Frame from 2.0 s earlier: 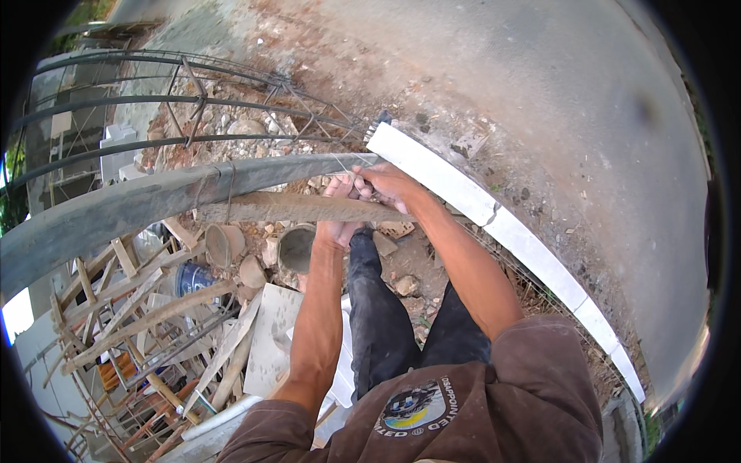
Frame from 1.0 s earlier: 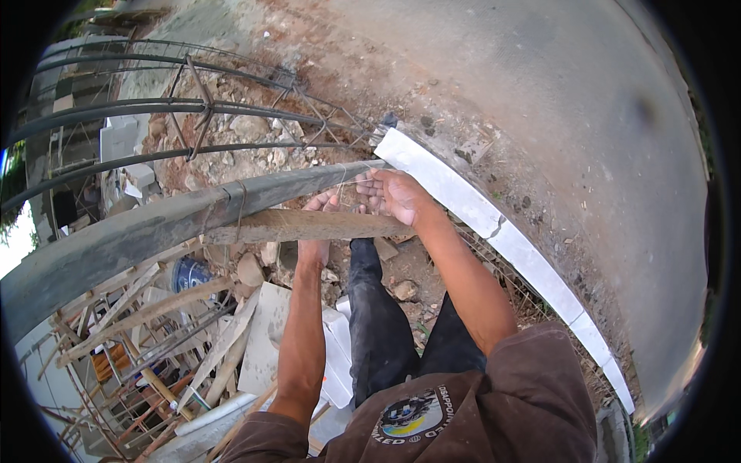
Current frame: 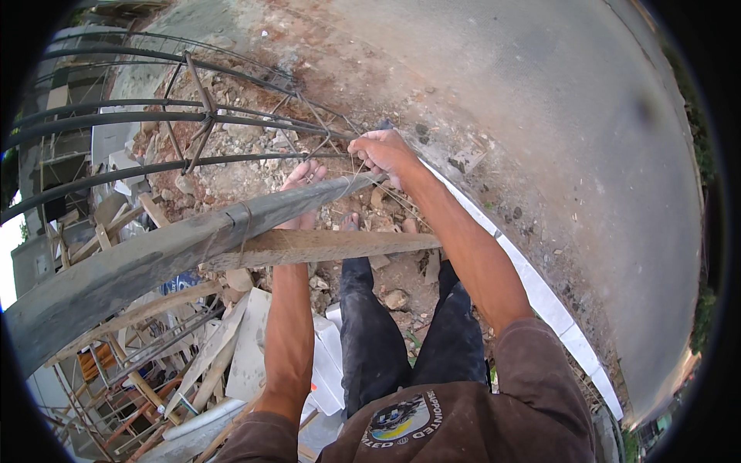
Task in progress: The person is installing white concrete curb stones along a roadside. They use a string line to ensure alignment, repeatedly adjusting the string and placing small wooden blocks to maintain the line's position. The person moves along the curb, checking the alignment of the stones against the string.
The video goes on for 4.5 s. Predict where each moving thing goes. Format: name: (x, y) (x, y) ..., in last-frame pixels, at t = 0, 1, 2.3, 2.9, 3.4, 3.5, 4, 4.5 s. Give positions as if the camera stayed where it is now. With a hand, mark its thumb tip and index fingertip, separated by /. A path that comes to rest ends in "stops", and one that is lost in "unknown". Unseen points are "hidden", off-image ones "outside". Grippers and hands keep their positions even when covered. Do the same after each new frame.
thin white string line: (351, 174) (329, 172) (316, 164) (313, 161) (327, 158) (329, 158) stops
left hand: (296, 175)/(305, 164) (290, 178)/(300, 176) (311, 169)/(312, 168) (306, 163)/(305, 163) (319, 167)/(318, 170) (321, 169)/(320, 172) (322, 170)/(324, 175) (320, 168)/(320, 168)
right hand: (352, 148)/(354, 155) (350, 156)/(347, 147) (324, 165)/(327, 164) (326, 161)/(329, 157) (347, 155)/(348, 156) (349, 158)/(351, 159) (350, 164)/(352, 168) (352, 159)/(353, 162)

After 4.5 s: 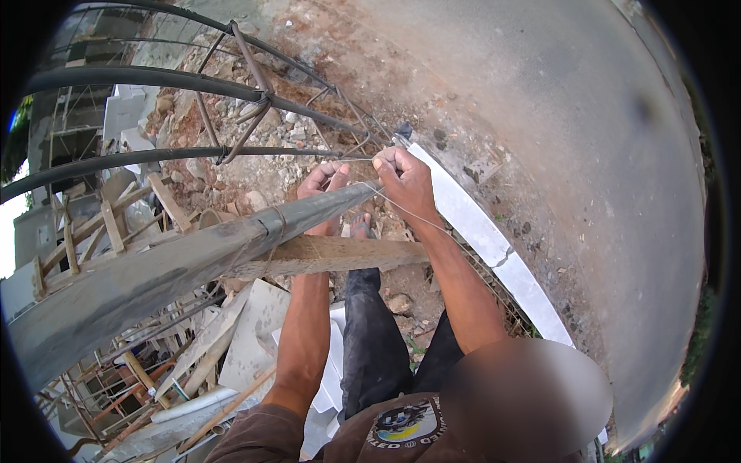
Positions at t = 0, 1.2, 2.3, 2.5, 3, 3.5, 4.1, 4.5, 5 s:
thin white string line: (360, 160) (340, 164) (356, 153) (356, 154) (354, 160) (355, 171) (384, 146) (370, 172) (378, 169)
left hand: (344, 168)/(344, 167) (329, 169)/(332, 170) (346, 210)/(343, 198) (352, 210)/(347, 199) (349, 213)/(345, 202) (319, 201)/(317, 201) (302, 179)/(294, 182) (290, 178)/(298, 180) (295, 175)/(293, 180)
right hand: (379, 162)/(379, 165) (353, 163)/(354, 156) (375, 153)/(376, 151) (373, 153)/(375, 153) (374, 161)/(374, 166) (367, 176)/(370, 178) (427, 138)/(416, 148) (456, 173)/(442, 182) (465, 175)/(450, 179)

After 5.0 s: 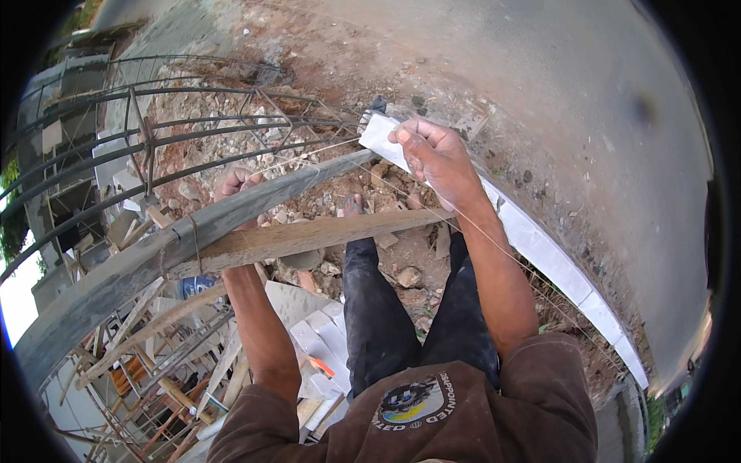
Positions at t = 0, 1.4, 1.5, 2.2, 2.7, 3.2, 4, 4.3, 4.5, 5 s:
thin white string line: (318, 150) (320, 173) (322, 175) (314, 148) (350, 191) (346, 220) (366, 234) (426, 272) (429, 295) (465, 310)
left hand: (250, 177)/(251, 182) (279, 210)/(282, 213) (288, 210)/(292, 213) (238, 184)/(238, 194) (263, 165)/(266, 170) (274, 162)/(275, 170) (291, 260)/(294, 266) (432, 299)/(442, 278) (433, 311)/(434, 298) (464, 319)/(453, 307)
right hand: (402, 133)/(391, 141) (331, 176)/(323, 187) (333, 168)/(325, 178) (341, 150)/(332, 161) (417, 219)/(407, 226) (416, 273)/(410, 273) (423, 279)/(415, 280) (440, 289)/(430, 291) (450, 306)/(436, 308) (491, 320)/(486, 313)

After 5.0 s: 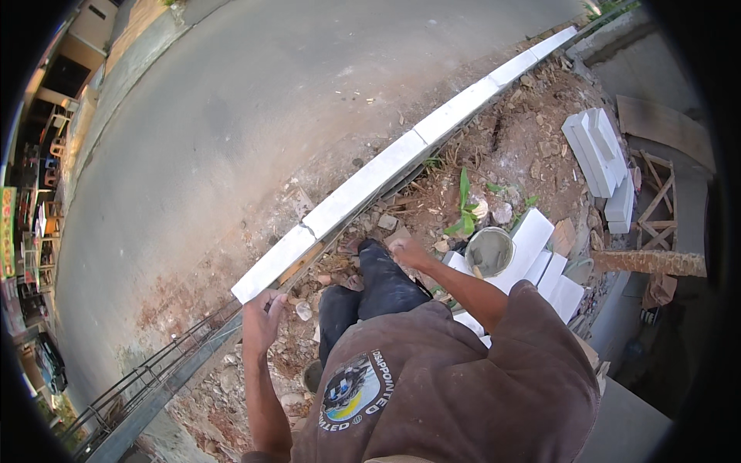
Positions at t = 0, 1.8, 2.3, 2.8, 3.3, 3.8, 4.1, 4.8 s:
thin white string line: (281, 294) (482, 58) (539, 35) (569, 13) (577, 5) outside outside (569, 10)
left hand: (283, 297)/(280, 300) (480, 50)/(474, 59) (539, 32)/(536, 37) (569, 9)/(566, 13) (576, 2)/(575, 5) outside outside (569, 8)/(568, 11)
right hand: (394, 249)/(391, 251) (522, 263)/(519, 258) (576, 245)/(573, 243) (586, 209)/(586, 206) (600, 180)/(600, 178) (605, 156)/(604, 155) (601, 129)/(599, 129) (593, 106)/(591, 105)

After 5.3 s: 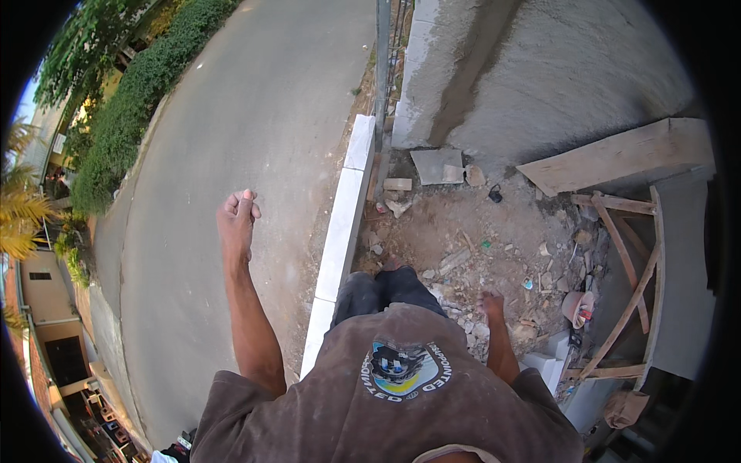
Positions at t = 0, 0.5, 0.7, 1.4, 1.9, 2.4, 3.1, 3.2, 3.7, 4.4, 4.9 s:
thin white string line: (255, 191) (256, 191) (262, 179) (269, 173) (290, 165) (285, 160) (278, 157) (282, 160) (298, 181) (309, 182) (311, 184)
left hand: (251, 192)/(257, 199) (252, 189)/(257, 199) (257, 177)/(262, 187) (267, 169)/(268, 181) (282, 168)/(284, 181) (282, 162)/(287, 173) (273, 162)/(276, 177) (274, 161)/(277, 176) (277, 169)/(279, 181) (284, 187)/(285, 196) (278, 193)/(279, 203)
right hand: (482, 292)/(480, 293) (438, 345)/(437, 346) (436, 342)/(435, 343) (485, 294)/(483, 296) (482, 294)/(478, 296) (477, 195)/(476, 198) (472, 204)/(470, 207) (471, 205)/(468, 208) (394, 184)/(391, 182) (390, 191)/(385, 190) (421, 199)/(420, 199)

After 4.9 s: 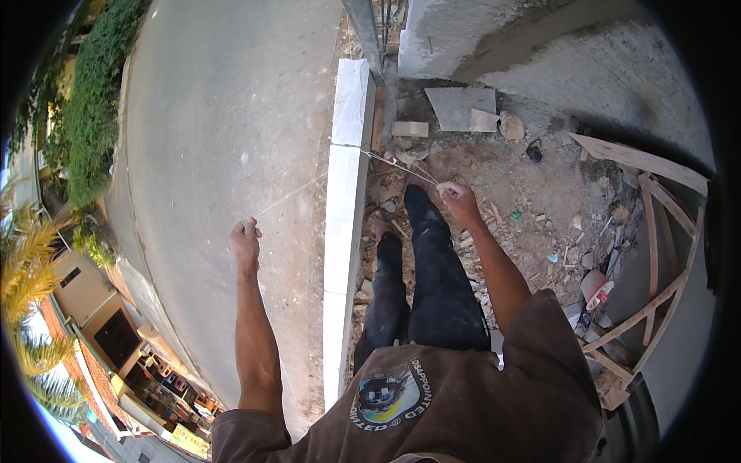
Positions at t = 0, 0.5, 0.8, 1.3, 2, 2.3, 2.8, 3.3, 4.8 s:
thin white string line: (289, 196) (288, 193) (288, 190) (279, 178) (274, 171) (275, 161) (250, 151) (254, 154) (321, 173)
small wooden block: (410, 128) (410, 128) (410, 128) (410, 128) (413, 141) (472, 228) (529, 340) (507, 252) (315, 172)
left hand: (253, 217)/(258, 226) (241, 214)/(246, 227) (240, 221)/(245, 233) (228, 218)/(234, 226) (234, 205)/(239, 212) (230, 194)/(235, 200) (201, 191)/(208, 194) (205, 192)/(212, 195) (313, 199)/(311, 196)
right hand: (442, 189)/(441, 186) (482, 171)/(481, 167) (469, 179)/(471, 169) (457, 189)/(460, 182) (424, 156)/(430, 146) (475, 245)/(484, 240) (532, 332)/(527, 340) (503, 271)/(507, 267) (323, 180)/(320, 154)

